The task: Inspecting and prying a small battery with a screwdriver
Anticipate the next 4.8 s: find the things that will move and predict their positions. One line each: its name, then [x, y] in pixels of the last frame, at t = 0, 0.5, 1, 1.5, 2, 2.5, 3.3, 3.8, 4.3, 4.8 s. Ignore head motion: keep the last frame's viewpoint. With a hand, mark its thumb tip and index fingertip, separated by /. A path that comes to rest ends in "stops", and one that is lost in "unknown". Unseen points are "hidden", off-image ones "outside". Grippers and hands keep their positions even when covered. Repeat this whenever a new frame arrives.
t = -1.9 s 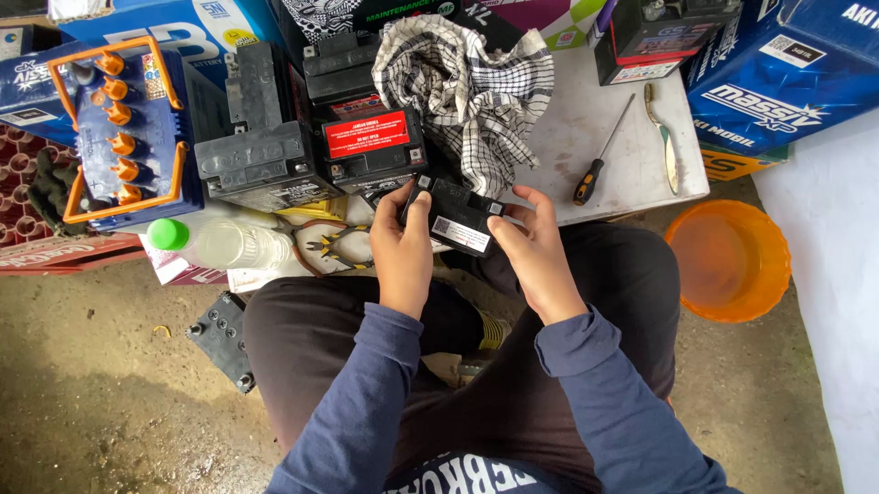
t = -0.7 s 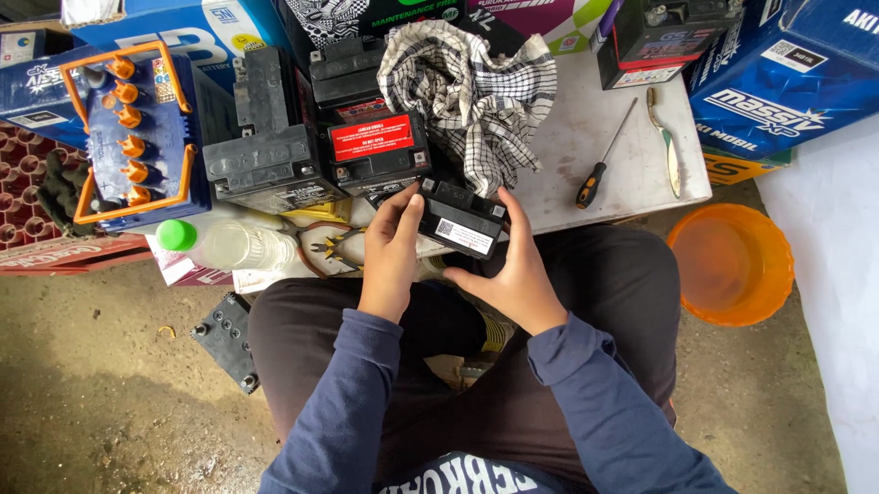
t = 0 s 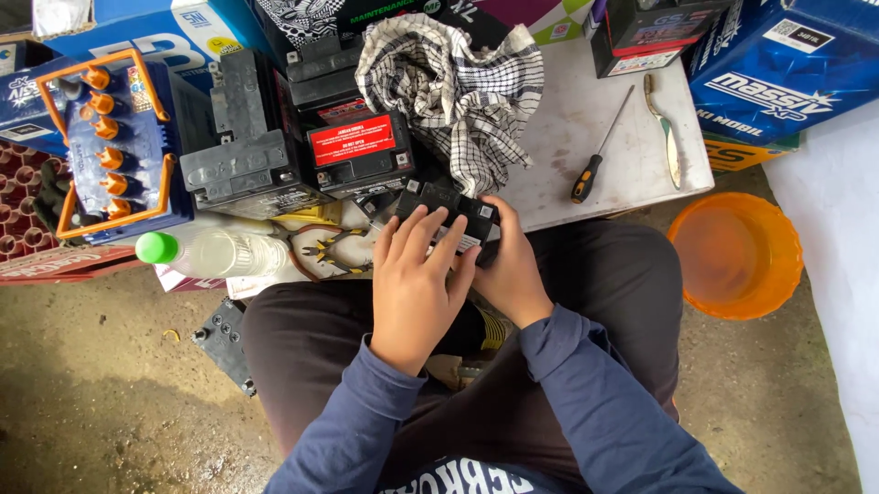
left hand: [475, 249]/[464, 219] [469, 247]/[466, 219] [415, 219]/[395, 194] [422, 203]/[422, 192] [476, 223]/[478, 167] [415, 214]/[407, 187] [410, 201]/[402, 189] [411, 200]/[411, 184] [425, 203]/[409, 184] [410, 198]/[408, 183]
right hand: [453, 259]/[485, 197] [463, 256]/[498, 194] [461, 257]/[493, 207] [472, 250]/[484, 221] [477, 241]/[489, 186] [487, 235]/[485, 221] [479, 226]/[515, 194] [467, 222]/[490, 194] stops

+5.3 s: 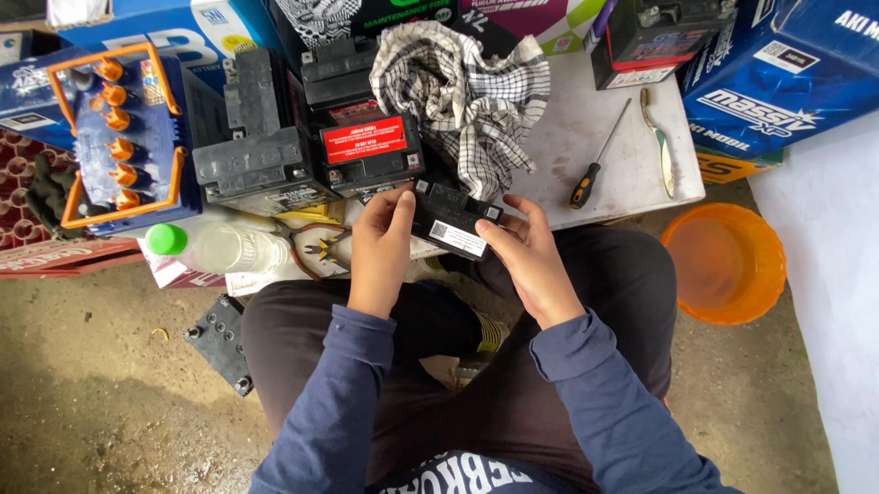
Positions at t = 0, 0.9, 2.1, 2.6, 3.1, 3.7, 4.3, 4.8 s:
screwdriver with black and orange handle: [599, 159] [599, 159] [599, 159] [599, 159] [598, 160] [650, 207] [596, 266] [595, 265]
left hand: [406, 197]/[413, 190] [408, 195]/[415, 186] [489, 252]/[481, 219] [480, 247]/[469, 220] [493, 263]/[480, 219] [491, 270]/[475, 219] [486, 268]/[476, 221] [491, 274]/[478, 219]
right hand: [472, 220]/[502, 195] [479, 223]/[501, 205] [508, 222]/[516, 200] [501, 229]/[509, 207] [557, 199]/[595, 173] [661, 217]/[664, 210] [629, 288]/[653, 279] [630, 285]/[657, 278]

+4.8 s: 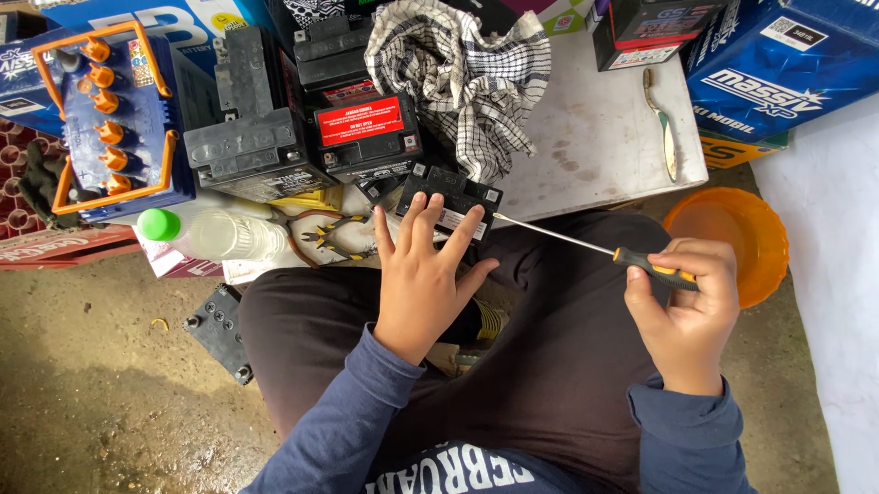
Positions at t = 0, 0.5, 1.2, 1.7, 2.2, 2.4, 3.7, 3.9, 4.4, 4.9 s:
screwdriver with black and orange handle: [599, 250] [601, 247] [601, 240] [612, 248] [611, 242] [616, 241] [614, 248] stops
left hand: [491, 262]/[477, 205] [489, 259]/[477, 206] [489, 262]/[477, 206] [494, 261]/[476, 203] [490, 255]/[476, 203] [490, 256]/[476, 202] [487, 244]/[474, 202] [487, 245]/[476, 203] [484, 243]/[476, 204] [484, 253]/[472, 203]
right hand: [635, 270]/[663, 262] [636, 271]/[663, 261] [632, 263]/[659, 256] [654, 263]/[696, 256] [651, 246]/[695, 252] [659, 247]/[706, 255] [660, 252]/[704, 265] [651, 255]/[696, 267] [653, 256]/[700, 274] [653, 258]/[699, 274]

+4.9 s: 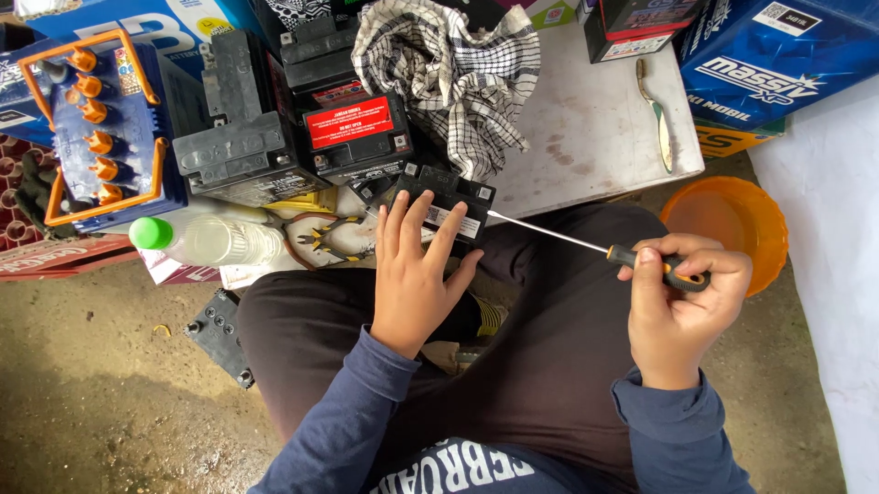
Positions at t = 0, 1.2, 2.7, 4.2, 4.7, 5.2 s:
right hand: [644, 252]/[691, 267] [641, 253]/[686, 269] [635, 261]/[677, 273] [640, 253]/[673, 263] [641, 242]/[670, 262] [648, 244]/[677, 274]

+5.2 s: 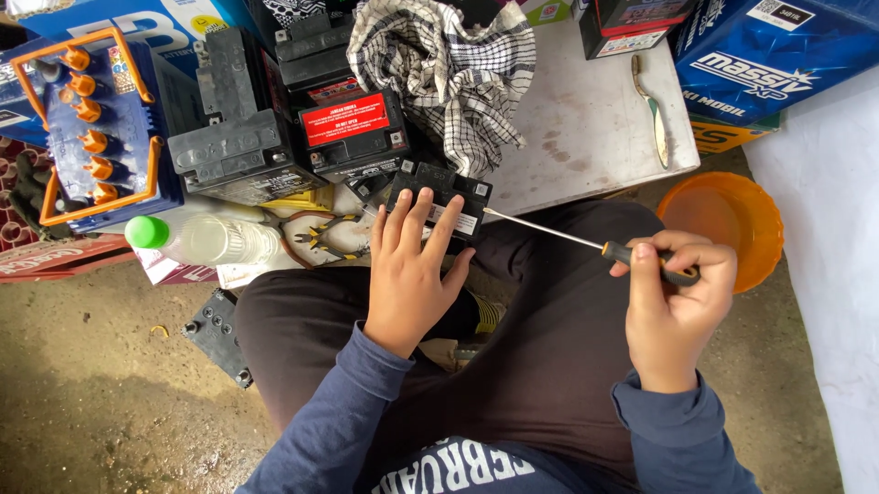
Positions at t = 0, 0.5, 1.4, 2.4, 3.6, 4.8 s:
screwdriver with black and orange handle: [593, 244] [585, 245] [572, 282] [547, 306] [539, 305] [541, 299]
left hand: [471, 247]/[462, 197] [466, 249]/[454, 195] [459, 243]/[453, 195] [448, 244]/[417, 185] [444, 246]/[419, 190] [467, 258]/[460, 195]
right hand: [644, 240]/[673, 270] [635, 249]/[665, 257] [605, 300]/[635, 274] [562, 337]/[556, 309] [553, 331]/[550, 305] [558, 329]/[552, 302]

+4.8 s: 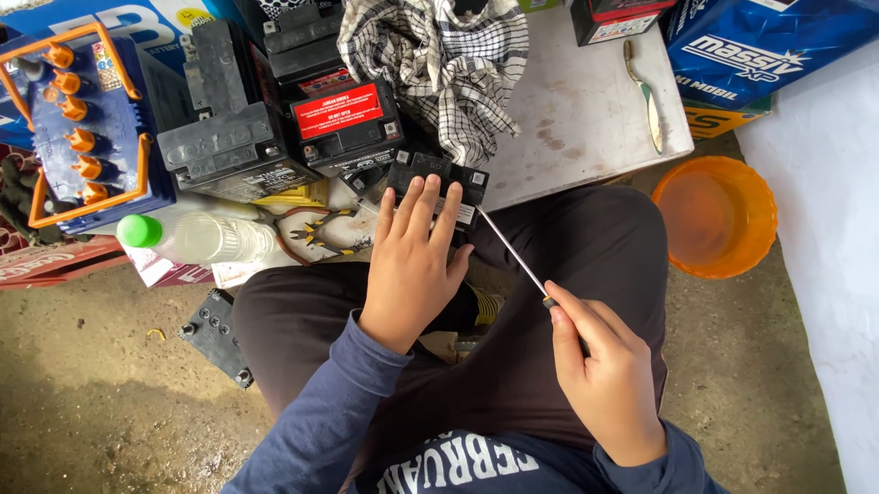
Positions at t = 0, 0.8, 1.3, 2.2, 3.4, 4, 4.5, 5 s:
screwdriver with black and orange handle: [538, 285] [542, 282] [548, 283] [553, 289] [556, 270] stops
left hand: [464, 247]/[455, 184] [455, 244]/[453, 185] [455, 242]/[452, 209] [431, 225]/[444, 182] [443, 229]/[451, 193] [445, 230]/[454, 194] [468, 231]/[462, 180] [470, 229]/[459, 182]
right hand: [556, 314]/[550, 288] [558, 308]/[552, 284] [565, 308]/[557, 281] [568, 317]/[562, 292] [572, 296]/[568, 271] [576, 296]/[570, 273] [568, 299]/[561, 272] [573, 302]/[564, 277]

